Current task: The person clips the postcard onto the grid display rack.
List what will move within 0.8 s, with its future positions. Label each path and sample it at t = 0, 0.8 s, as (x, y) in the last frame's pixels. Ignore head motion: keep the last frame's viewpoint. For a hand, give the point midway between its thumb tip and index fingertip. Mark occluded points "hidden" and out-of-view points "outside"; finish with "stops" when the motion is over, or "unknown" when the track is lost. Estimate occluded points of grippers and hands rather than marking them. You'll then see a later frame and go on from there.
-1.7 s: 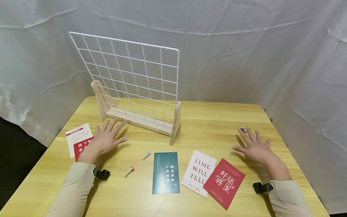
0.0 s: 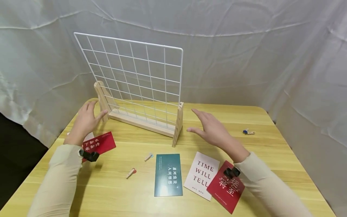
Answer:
left hand: (103, 105) (100, 88)
right hand: (191, 119) (180, 108)

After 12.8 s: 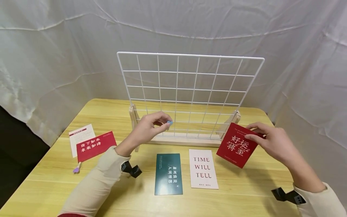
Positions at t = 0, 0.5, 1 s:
red good luck postcard: (238, 145) (240, 134) (234, 113)
wooden clip with light blue heart: (169, 123) (176, 115) (182, 105)
left hand: (172, 124) (178, 116) (183, 106)
right hand: (246, 134) (249, 124) (251, 111)

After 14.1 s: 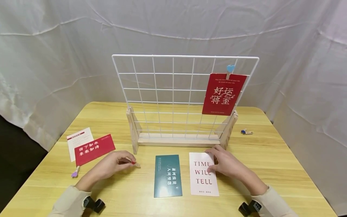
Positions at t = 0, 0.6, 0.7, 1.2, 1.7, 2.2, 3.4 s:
white TIME WILL TELL postcard: (203, 173) (203, 171) (203, 169) (204, 165) (205, 162) (208, 155) (202, 136)
wooden clip with red heart: (135, 164) (137, 161) (138, 159) (138, 153) (141, 146) (143, 139) (152, 120)
left hand: (136, 165) (138, 161) (138, 160) (140, 154) (142, 148) (144, 141) (154, 120)
right hand: (207, 160) (208, 155) (208, 154) (209, 148) (211, 143) (211, 136) (211, 121)

